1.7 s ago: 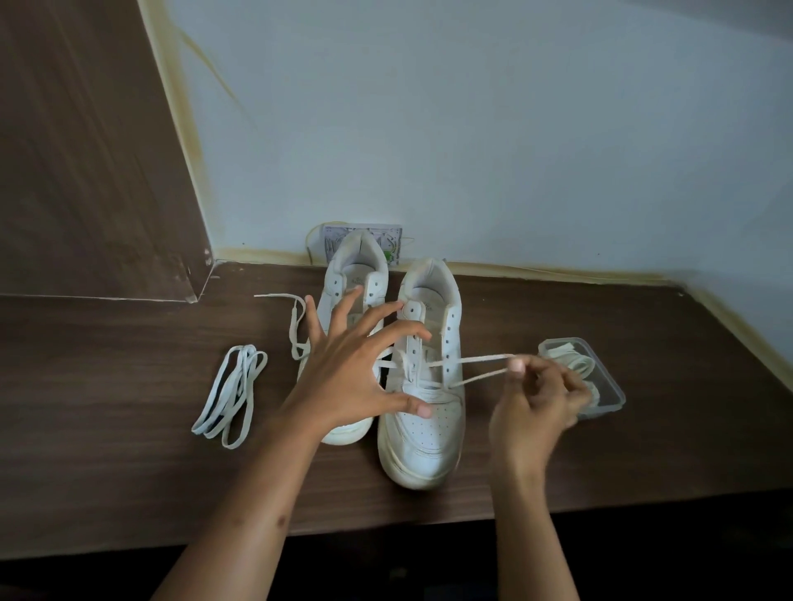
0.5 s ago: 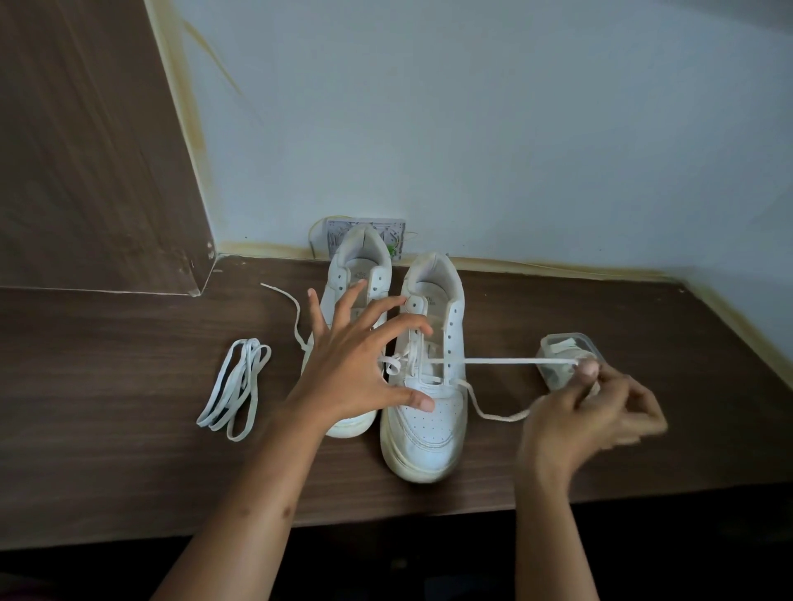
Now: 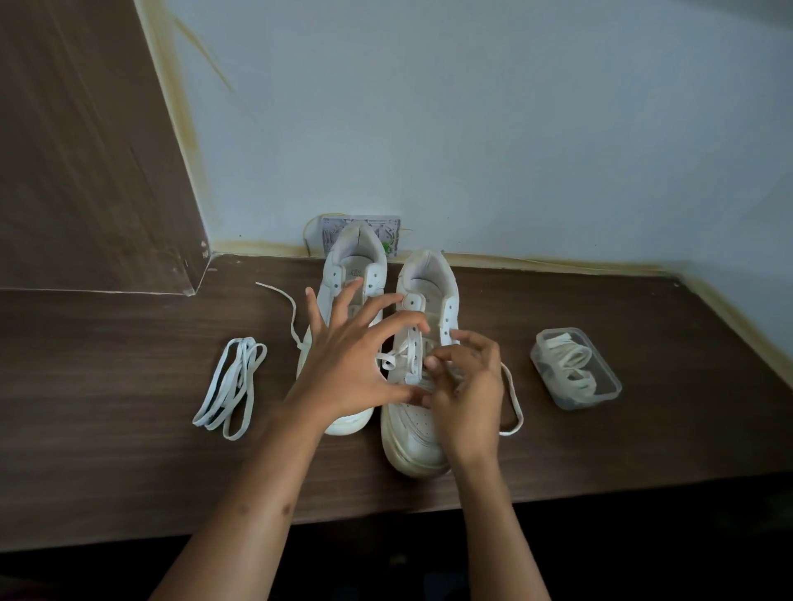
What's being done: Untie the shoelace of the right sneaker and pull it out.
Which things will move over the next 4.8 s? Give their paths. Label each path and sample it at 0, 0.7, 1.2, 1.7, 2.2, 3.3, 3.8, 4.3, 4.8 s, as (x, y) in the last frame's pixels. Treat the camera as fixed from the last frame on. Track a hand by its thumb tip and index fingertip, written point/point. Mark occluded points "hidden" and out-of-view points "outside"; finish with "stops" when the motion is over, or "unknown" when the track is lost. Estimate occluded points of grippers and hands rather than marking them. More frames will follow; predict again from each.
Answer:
white flat shoelace: (511, 397) (479, 370) (434, 380) (488, 380) (515, 385) (506, 385) (487, 383) (490, 401) (519, 399)
left hand: (432, 396)/(425, 324) (428, 398)/(405, 326) (434, 399)/(428, 317) (431, 400)/(425, 326) stops
right hand: (431, 365)/(421, 363) (514, 354)/(505, 353) (429, 380)/(444, 381) (510, 353)/(530, 349) (611, 376)/(624, 382) (541, 368)/(561, 354) (484, 390)/(485, 393) (445, 383)/(452, 380) (583, 381)/(582, 386)

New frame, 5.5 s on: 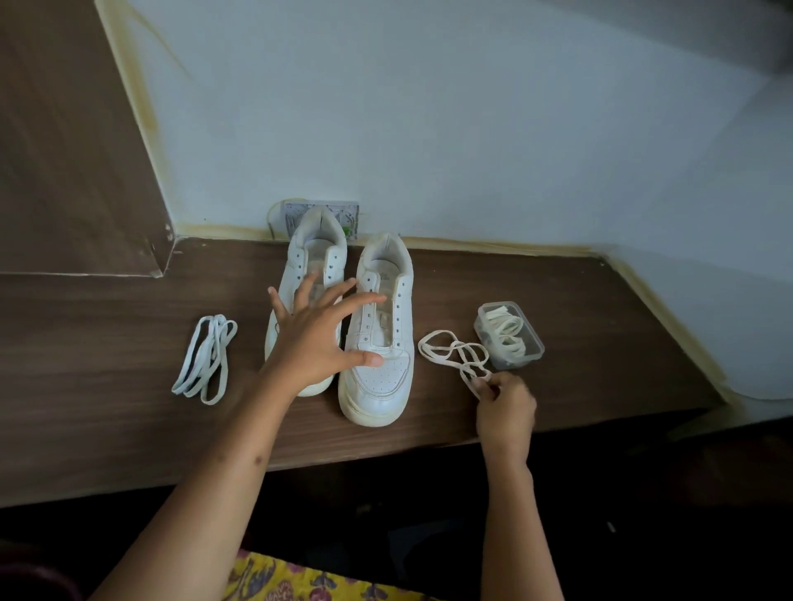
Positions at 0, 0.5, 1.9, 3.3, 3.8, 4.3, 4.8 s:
white flat shoelace: (456, 354) (463, 340) hidden outside hidden (255, 72) (152, 344)
left hand: (385, 359)/(383, 293) (460, 231)/(464, 219) unknown
right hand: (479, 379)/(479, 390) (521, 221)/(517, 230) unknown

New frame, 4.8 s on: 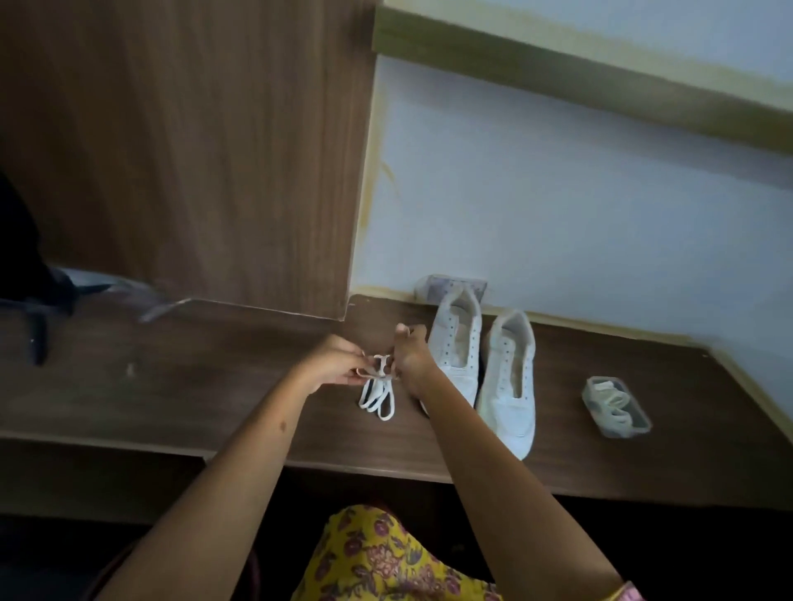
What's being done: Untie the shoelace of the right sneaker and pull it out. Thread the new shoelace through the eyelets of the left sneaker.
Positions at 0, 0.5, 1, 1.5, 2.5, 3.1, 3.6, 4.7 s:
white flat shoelace: (378, 369) (379, 359) (345, 369) (378, 365) stops
white flat shoelace: (610, 399) (610, 399) (610, 399) (610, 399) (606, 397) (635, 360) (554, 401) (574, 408)
white low-top sneaker: (508, 384) (508, 384) (511, 369) (547, 371) (554, 374) stops
white low-top sneaker: (455, 347) (455, 347) (455, 347) (458, 359) (471, 378) stops
left hand: (373, 365)/(369, 368) (406, 384)/(398, 347) (414, 370)/(415, 343) (486, 392)/(473, 353) (496, 405)/(489, 372) (502, 388)/(494, 366) (529, 377)/(541, 364) (510, 372)/(510, 381)
right hand: (400, 326)/(401, 333) (443, 367)/(451, 346) (483, 404)/(500, 372) (525, 402)/(539, 370) (615, 417)/(603, 406) (657, 349)/(635, 355) (561, 381)/(549, 393) (501, 391)/(495, 383)

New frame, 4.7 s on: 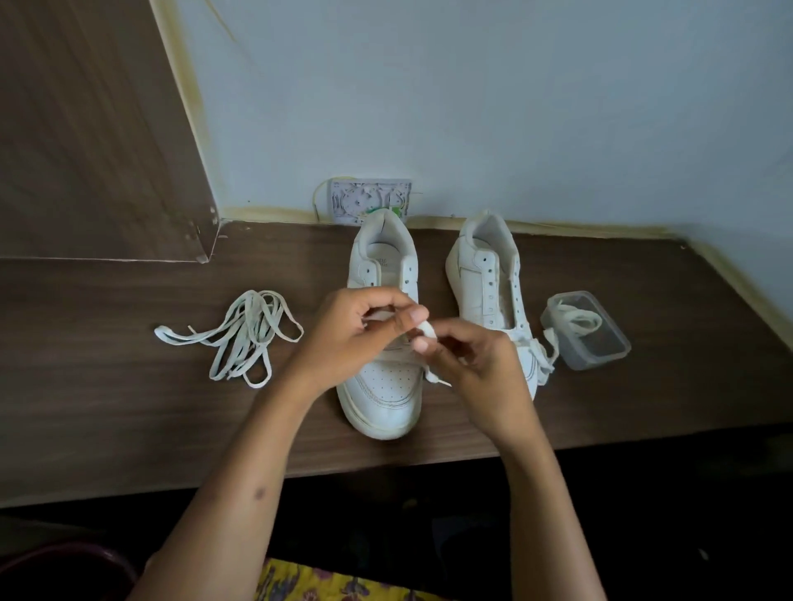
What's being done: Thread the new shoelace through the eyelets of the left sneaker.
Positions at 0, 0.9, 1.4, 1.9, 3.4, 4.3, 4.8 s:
white flat shoelace: (527, 353) (552, 381) (550, 380) stops
left hand: (426, 311)/(429, 324) (427, 320)/(437, 297) (416, 315)/(424, 291) (399, 306)/(394, 299) (349, 293)/(349, 297) (373, 368)/(379, 318) (377, 371)/(369, 328)
right hand: (417, 340)/(410, 328) (420, 335)/(417, 309) (417, 327)/(415, 309) (425, 335)/(425, 332) (380, 357)/(409, 324) (387, 328)/(380, 316) (391, 340)/(376, 340)

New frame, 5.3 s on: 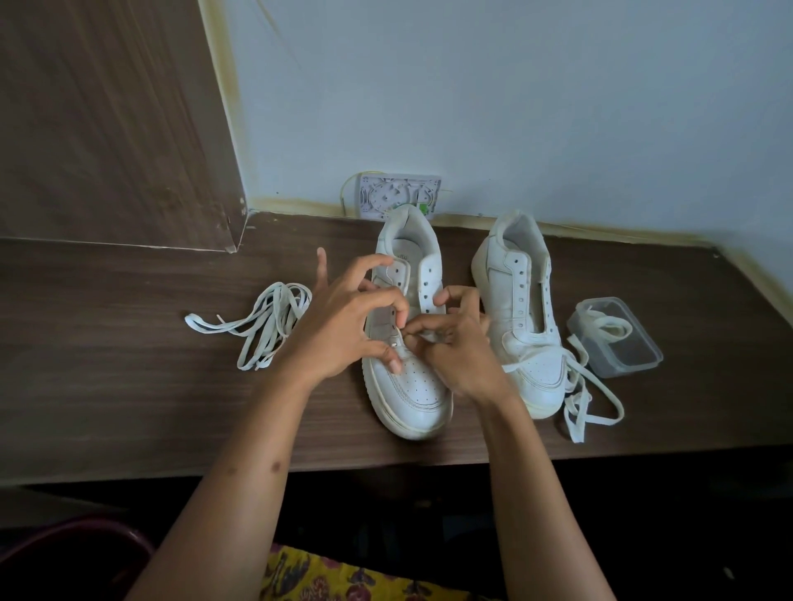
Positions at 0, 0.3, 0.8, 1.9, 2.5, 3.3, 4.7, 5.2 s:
white flat shoelace: (579, 389) (578, 390) (466, 341) (486, 355) (474, 344) (444, 339) (556, 557) (470, 370)
white low-top sneaker: (409, 323) (407, 325) (408, 327) (408, 325) (408, 325) (411, 323) (410, 346) (410, 346)
left hand: (407, 374)/(405, 327) (406, 352)/(403, 319) (298, 265)/(304, 262) (393, 334)/(383, 310) (373, 333)/(361, 275) (366, 305)/(364, 321) outside (376, 307)/(376, 311)
right hand: (396, 334)/(394, 333) (394, 355)/(418, 312) (407, 369)/(451, 394) (405, 367)/(451, 396) (405, 367)/(450, 397) (447, 345)/(459, 325) unknown

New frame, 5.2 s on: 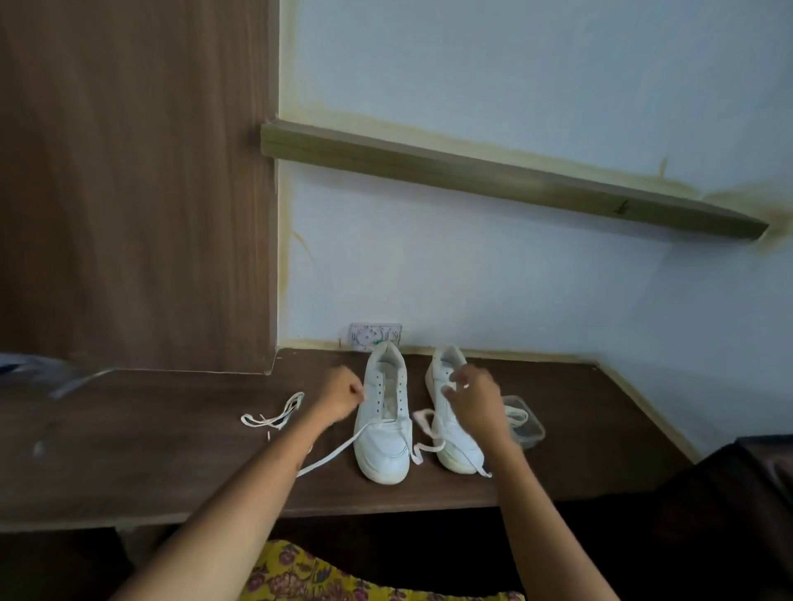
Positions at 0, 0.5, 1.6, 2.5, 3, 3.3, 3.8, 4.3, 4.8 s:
white flat shoelace: (415, 427) (393, 425) (429, 367) (459, 370) (414, 447) (406, 436) (395, 422) (370, 414) (417, 362)
left hand: (365, 396)/(364, 399) (365, 409)/(358, 408) (387, 112)/(408, 129) (391, 121)/(417, 105) (376, 283)/(388, 280) (377, 384)/(378, 384) (373, 416)/(369, 423) (349, 395)/(354, 396) (394, 149)/(378, 97)
right hand: (446, 387)/(450, 380) (399, 424)/(406, 424) (522, 134)/(497, 141) (553, 111)/(557, 30) (489, 279)/(478, 267) (446, 373)/(448, 350) (390, 442)/(411, 411) (402, 426)/(408, 412) (485, 173)/(467, 173)

